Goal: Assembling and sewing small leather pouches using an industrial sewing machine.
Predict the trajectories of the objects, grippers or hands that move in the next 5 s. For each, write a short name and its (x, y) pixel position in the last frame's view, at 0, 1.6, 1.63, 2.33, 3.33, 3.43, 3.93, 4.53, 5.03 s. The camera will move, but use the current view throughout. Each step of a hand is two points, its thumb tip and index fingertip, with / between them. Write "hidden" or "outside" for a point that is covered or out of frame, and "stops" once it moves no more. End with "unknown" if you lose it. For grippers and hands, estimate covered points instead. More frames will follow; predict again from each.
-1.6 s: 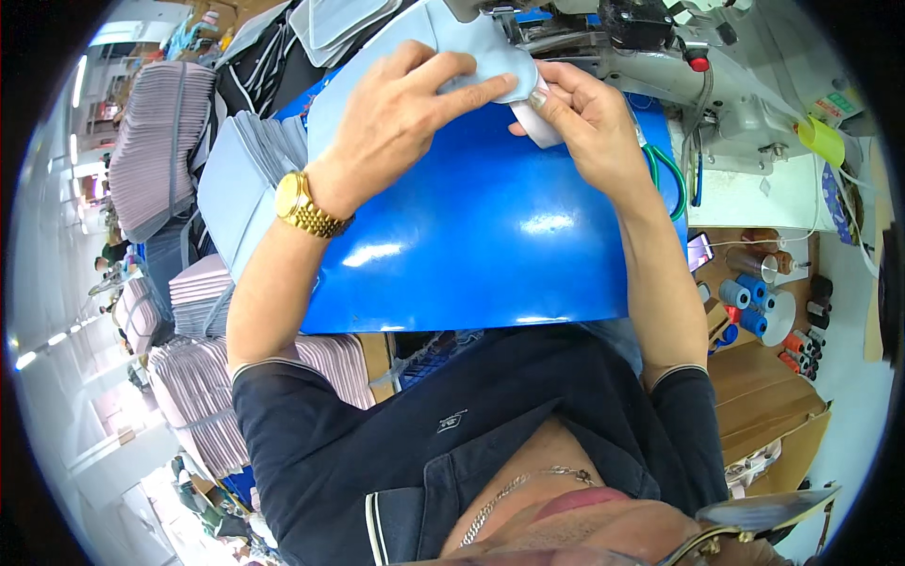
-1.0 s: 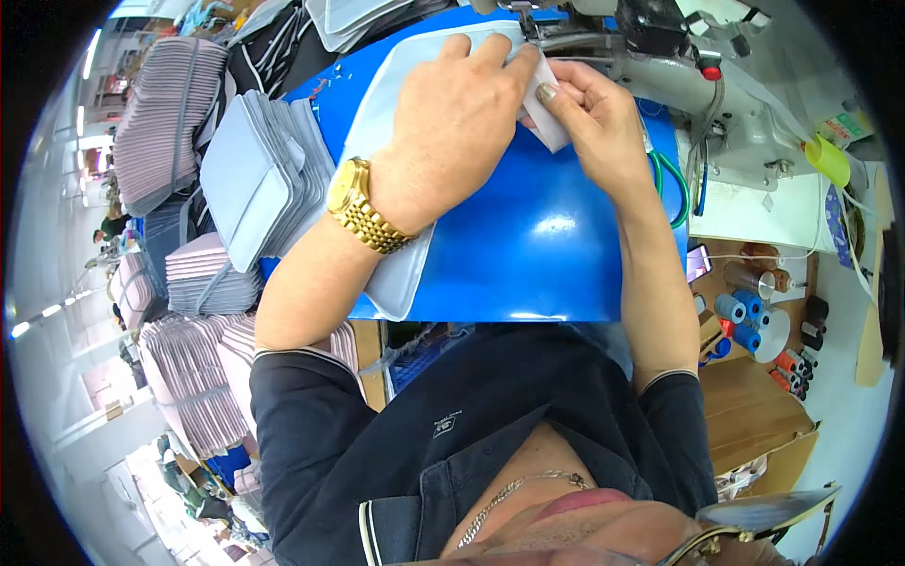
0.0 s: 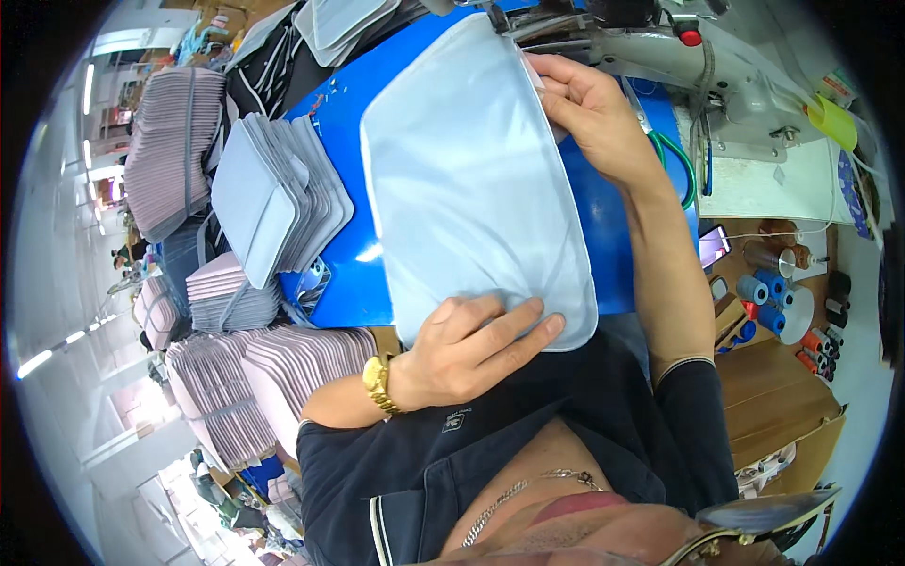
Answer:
grey and pink pouch with side strip: (478, 184) (401, 87) (401, 87) (483, 149) (471, 116) (469, 108) (457, 65) (453, 190) (507, 181)
left hand: (514, 342)/(552, 316) (465, 82)/(506, 50) (466, 81)/(505, 50) (533, 251)/(513, 159) (462, 199)/(530, 179) (460, 182)/(527, 161) (438, 96)/(508, 75) (488, 79)/(511, 51) (506, 111)/(502, 79)
right hand: (529, 90)/(507, 61) (520, 81)/(512, 68) (519, 81)/(513, 69) (575, 187)/(551, 176) (554, 194)/(535, 189) (548, 179)/(531, 178) (524, 96)/(510, 102) (519, 66)/(521, 101) (545, 180)/(552, 203)

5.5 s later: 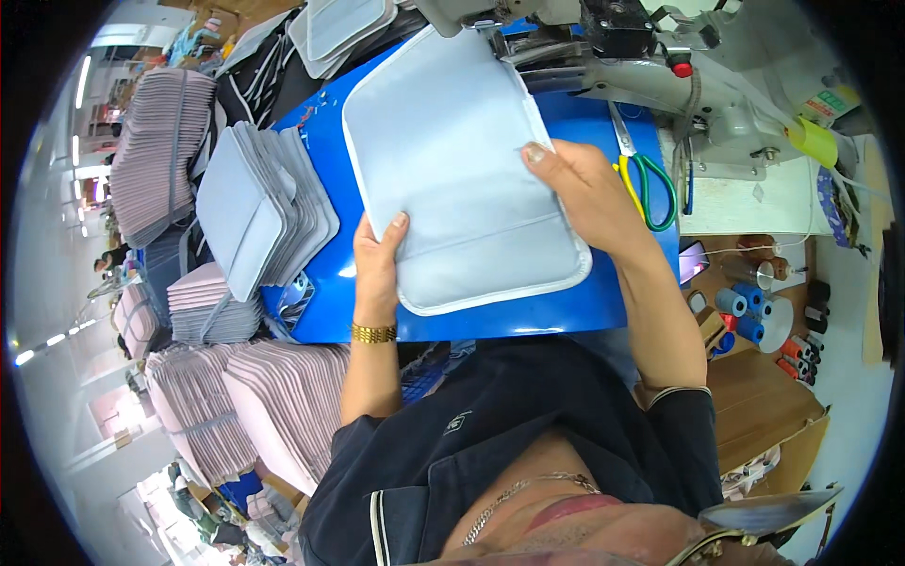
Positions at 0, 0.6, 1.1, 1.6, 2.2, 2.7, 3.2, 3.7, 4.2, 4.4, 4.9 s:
grey and pink pouch with side strip: (460, 170) (463, 154) (433, 124) (425, 83) (460, 96) (458, 90) (434, 102) (444, 156) (441, 182) (447, 194) (447, 194)
left hand: (404, 215)/(400, 196) (398, 198)/(401, 181) (376, 172)/(374, 152) (371, 111)/(376, 100) (428, 201)/(422, 185) (507, 116)/(510, 63) (462, 136)/(486, 98) (488, 220)/(518, 184) (510, 261)/(508, 224) (491, 175)/(480, 147) (476, 185)/(485, 163)
right hand: (529, 153)/(522, 175) (569, 168)/(587, 191) (542, 139)/(552, 173) (817, 165)/(809, 166) unknown

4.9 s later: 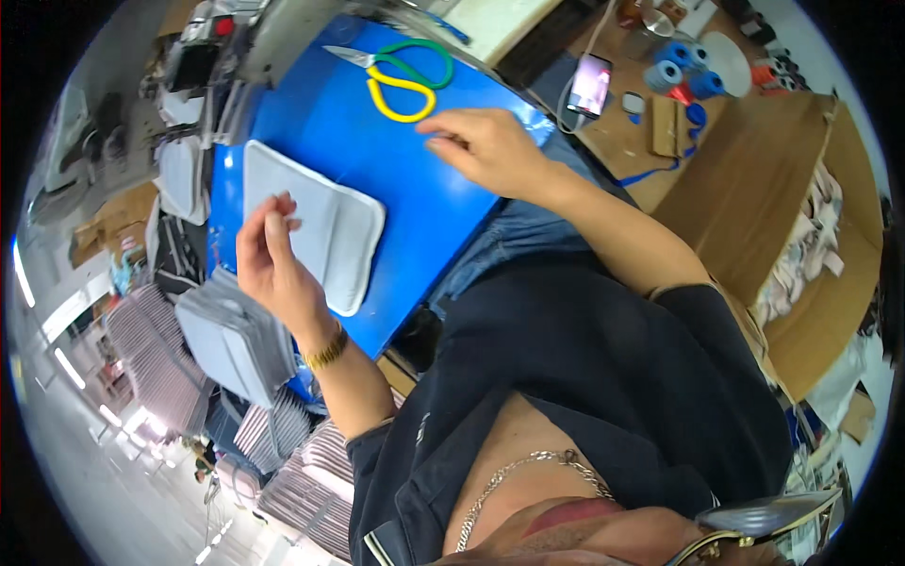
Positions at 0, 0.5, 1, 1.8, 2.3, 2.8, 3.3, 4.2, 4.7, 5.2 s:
grey and pink pouch with side strip: (314, 224) (314, 224) (314, 224) (232, 248) (330, 195) (342, 194) stops
pink leather panel: (347, 493) (347, 493) (347, 493) (347, 493) (347, 493) (347, 493) (347, 493) (347, 493) (347, 493) (362, 463)
left hand: (264, 215)/(263, 195) outside outside/(156, 530) (328, 290)/(318, 281) (337, 285)/(340, 293) (344, 287)/(335, 280) (369, 293)/(352, 282) (350, 299)/(320, 289) (309, 498)/(312, 500) (353, 483)/(359, 487)
right hand: (436, 142)/(428, 125) (446, 126)/(437, 113) (451, 132)/(438, 117) (290, 235)/(248, 232) (552, 90)/(491, 69) (440, 164)/(423, 144) (414, 205)/(381, 198) (439, 191)/(431, 185) (422, 175)/(412, 163) (429, 167)/(420, 158)

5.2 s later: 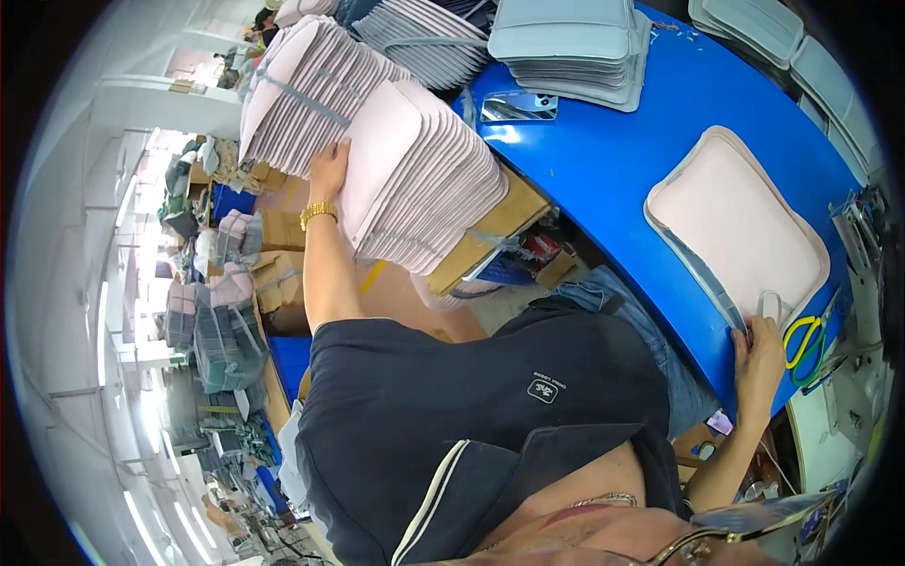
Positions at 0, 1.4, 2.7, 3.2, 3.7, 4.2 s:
grey and pink pouch with side strip: (735, 226) (735, 226) (734, 241) (718, 262) (724, 269) (729, 262)
pink leather panel: (378, 153) (383, 138) (579, 190) (762, 202) (783, 246) (792, 256)
left hand: (346, 141)/(335, 145) (332, 121)/(310, 128) (685, 267)/(702, 254) (711, 213)/(719, 202) (729, 211)/(732, 196) (742, 216)/(740, 190)
right hand: (740, 331)/(749, 327) (739, 323)/(746, 317) (846, 290)/(855, 269) (770, 285)/(773, 275) (769, 318)/(776, 324) (767, 311)/(781, 334)

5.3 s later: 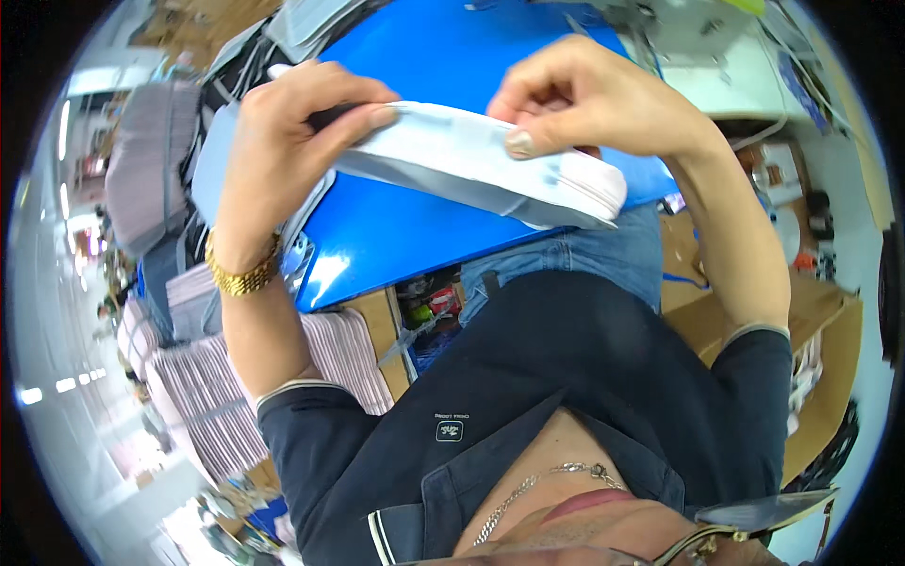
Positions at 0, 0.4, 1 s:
grey and pink pouch with side strip: (460, 158) (482, 160) (482, 159)
pink leather panel: (283, 71) (319, 60) (312, 70)
left hand: (383, 112)/(381, 99) (400, 110)/(400, 95) (399, 115)/(397, 100)
right hand: (515, 156)/(509, 141) (518, 149)/(514, 132) (600, 168)/(589, 147)

